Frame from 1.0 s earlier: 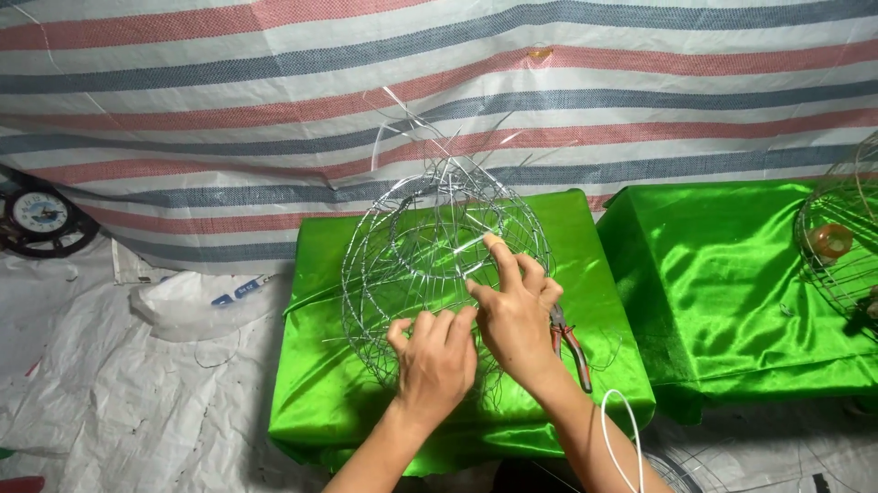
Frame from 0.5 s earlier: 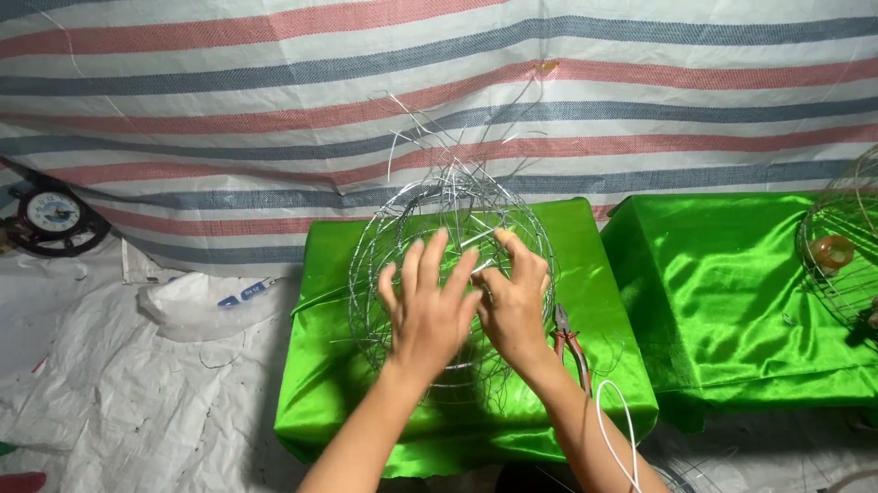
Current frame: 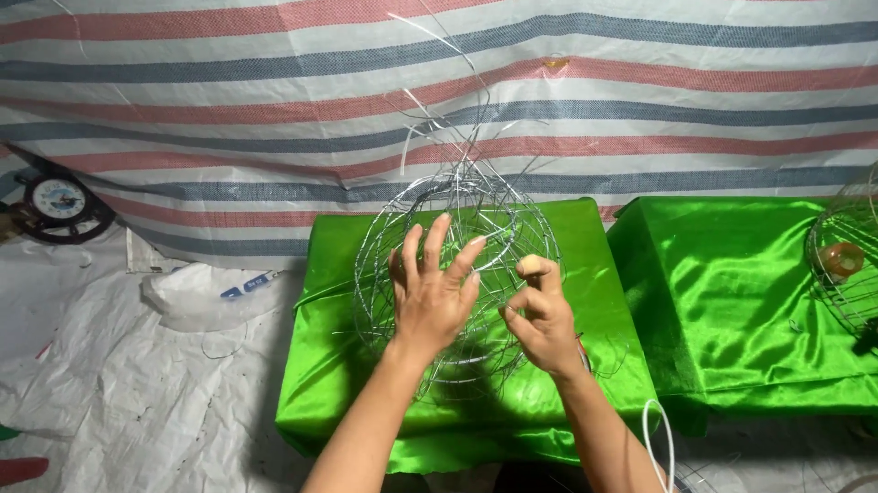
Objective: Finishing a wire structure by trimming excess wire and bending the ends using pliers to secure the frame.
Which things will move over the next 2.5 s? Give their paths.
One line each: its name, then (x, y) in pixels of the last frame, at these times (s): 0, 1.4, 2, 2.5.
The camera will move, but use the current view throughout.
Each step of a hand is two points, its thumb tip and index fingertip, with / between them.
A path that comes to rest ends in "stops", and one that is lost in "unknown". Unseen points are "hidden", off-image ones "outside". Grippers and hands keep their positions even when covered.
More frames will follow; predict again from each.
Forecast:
right hand: (500, 309)/(506, 317) (497, 327)/(494, 331) (486, 323)/(478, 290) (469, 322)/(483, 306)

